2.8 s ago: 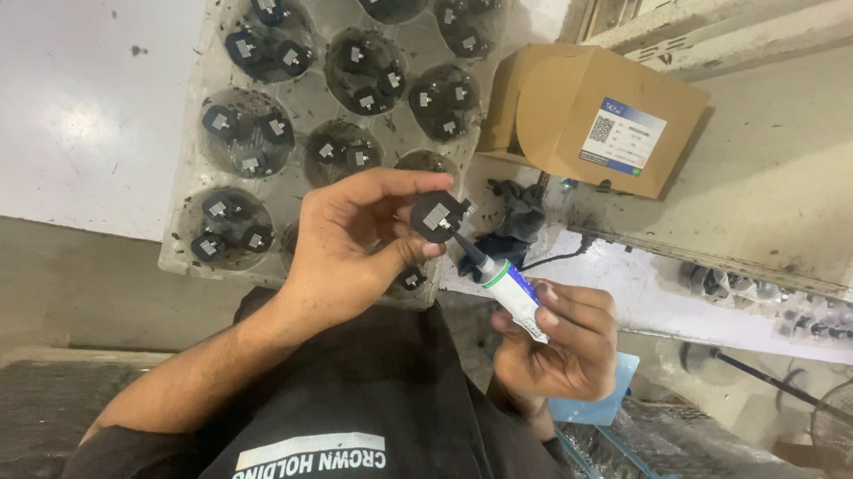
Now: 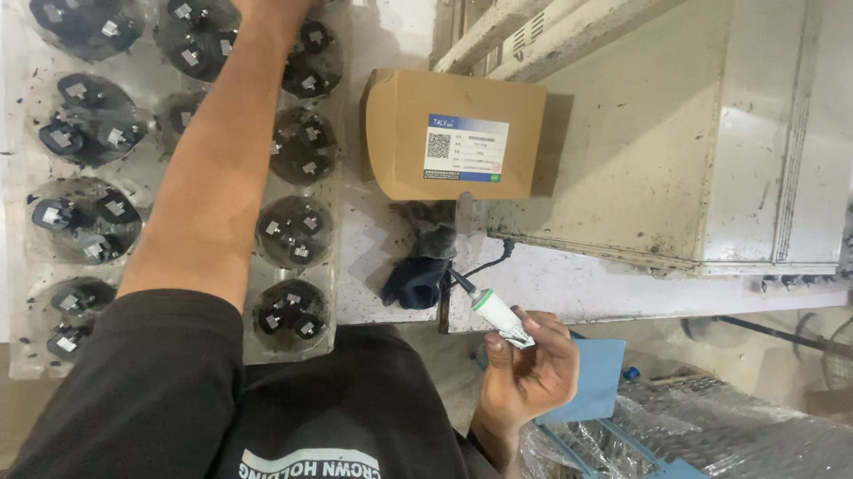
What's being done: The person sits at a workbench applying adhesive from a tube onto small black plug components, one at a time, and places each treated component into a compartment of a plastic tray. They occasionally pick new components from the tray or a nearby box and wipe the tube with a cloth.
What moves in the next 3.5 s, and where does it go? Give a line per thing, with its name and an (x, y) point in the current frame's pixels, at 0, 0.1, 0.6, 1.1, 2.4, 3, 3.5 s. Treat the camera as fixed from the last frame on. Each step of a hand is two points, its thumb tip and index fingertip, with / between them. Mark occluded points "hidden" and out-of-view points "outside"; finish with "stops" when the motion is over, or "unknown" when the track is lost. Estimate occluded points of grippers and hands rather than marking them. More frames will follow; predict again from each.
white adhesive tube with black nozzle: (496, 313) (501, 311) (512, 300) (548, 295) (641, 397) (635, 405) (633, 406)
right hand: (489, 332)/(530, 326) (493, 329)/(534, 324) (507, 317)/(541, 311) (547, 313)/(575, 300) (629, 409)/(673, 415) (625, 414)/(662, 423) (621, 415)/(658, 424)

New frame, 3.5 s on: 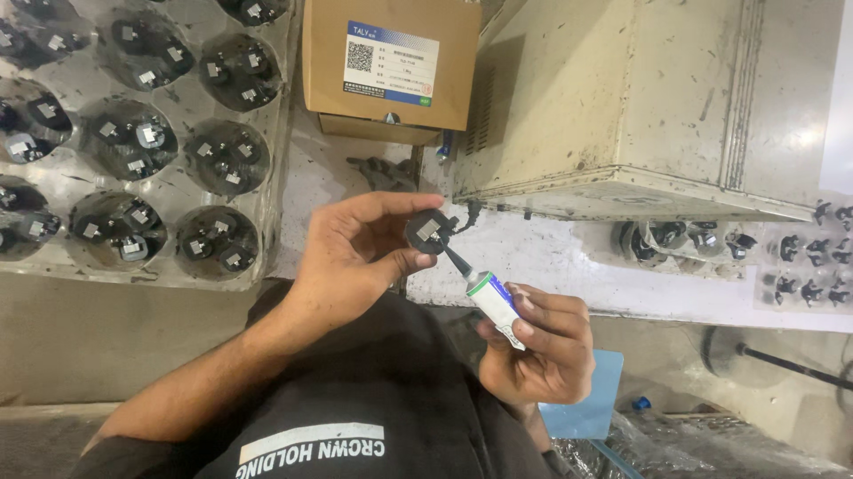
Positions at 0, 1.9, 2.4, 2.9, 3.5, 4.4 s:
white adhesive tube with black nozzle: (494, 302) (485, 256) (397, 267) (421, 286) (550, 361) (482, 350)
right hand: (481, 313)/(521, 322) (480, 276)/(523, 279) (393, 282)/(429, 290) (431, 310)/(451, 291) (562, 376)/(563, 360) (657, 235)/(683, 225)

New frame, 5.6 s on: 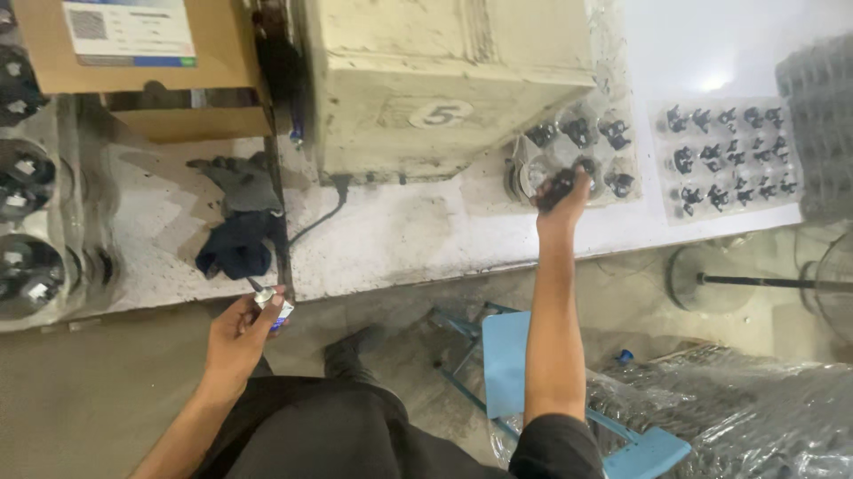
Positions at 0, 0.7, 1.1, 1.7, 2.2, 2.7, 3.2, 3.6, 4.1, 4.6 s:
white adhesive tube with black nozzle: (272, 305) outside outside outside outside (244, 224) (294, 245) (304, 245) (299, 245) (231, 226)
handful of black plug components: (558, 188) outside outside outside stops
handful of black plug components: (585, 168) hidden hidden hidden hidden hidden (588, 163) (582, 165) (582, 167) (532, 216)
left hand: (281, 298)/(285, 288) outside outside outside outside (255, 230)/(257, 209) (306, 251)/(303, 237) (316, 254)/(313, 237) (311, 252)/(307, 236) (240, 234)/(236, 214)
right hand: (585, 156)/(557, 167) outside outside outside (155, 173)/(187, 137) (534, 186)/(556, 185) (578, 135)/(609, 131) (578, 149)/(590, 139) (570, 134)/(577, 139) (545, 183)/(535, 182)

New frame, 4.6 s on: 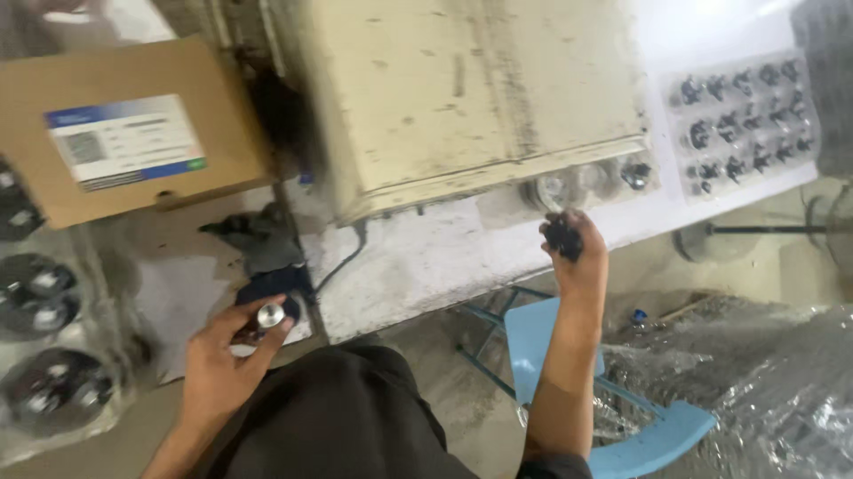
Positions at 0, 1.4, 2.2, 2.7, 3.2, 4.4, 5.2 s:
white adhesive tube with black nozzle: (272, 317) outside outside outside outside outside outside
left hand: (283, 324)/(274, 301) outside unknown
right hand: (580, 212)/(568, 209) outside outside outside/(9, 315) outside outside outside

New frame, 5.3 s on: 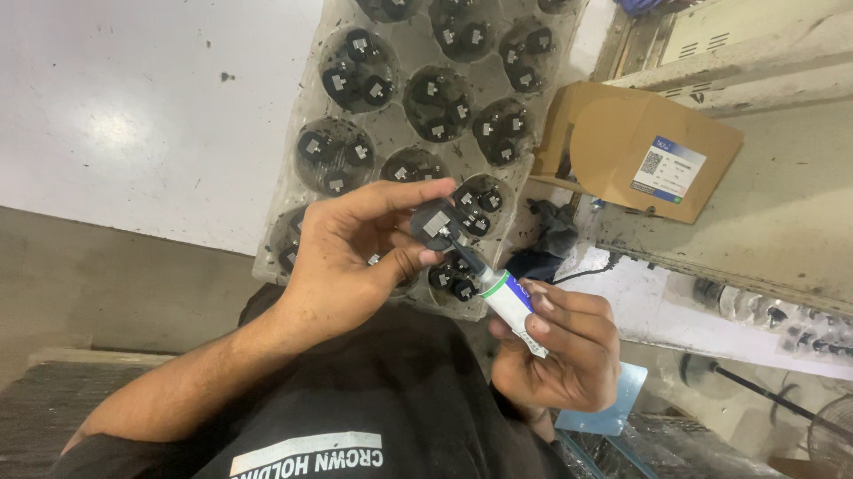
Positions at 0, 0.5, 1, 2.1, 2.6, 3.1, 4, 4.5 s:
white adhesive tube with black nozzle: (510, 303) (533, 294) (520, 289) (549, 255) (555, 249) (569, 260) (503, 308) (479, 317)
small black plug component: (436, 224) (449, 243) (454, 244) hidden hidden hidden hidden hidden
left hand: (427, 254)/(448, 190) (443, 262)/(465, 213) (438, 261)/(463, 222) outside unknown
right hand: (492, 299)/(533, 316) (521, 300)/(564, 306) (502, 296)/(549, 305) (543, 266)/(580, 265) (549, 259)/(580, 261) (568, 272)/(598, 271) (493, 327)/(541, 321) (465, 335)/(509, 336)

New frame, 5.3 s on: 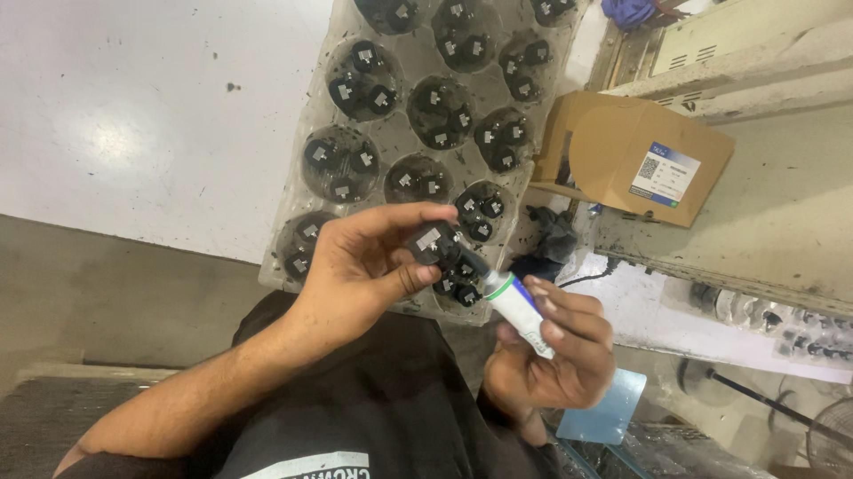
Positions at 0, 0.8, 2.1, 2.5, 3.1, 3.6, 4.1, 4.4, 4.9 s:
white adhesive tube with black nozzle: (517, 307) (515, 280) (582, 251) (581, 250) (580, 262) (531, 276) (519, 304) (522, 315) (521, 316)
small black plug component: (432, 243) (450, 241) hidden hidden hidden hidden hidden hidden hidden
small black plug component: hidden hidden hidden hidden outside (426, 183) (437, 233) (447, 242) (448, 243)
left hand: (434, 270)/(446, 213) (437, 255)/(462, 222) unknown
right hand: (504, 322)/(548, 323) (504, 291)/(543, 294) (573, 260)/(609, 265) (572, 257)/(607, 257) (574, 278)/(601, 270) (523, 286)/(569, 280) (509, 312)/(554, 323) (504, 326)/(546, 334) (503, 323)/(545, 335)

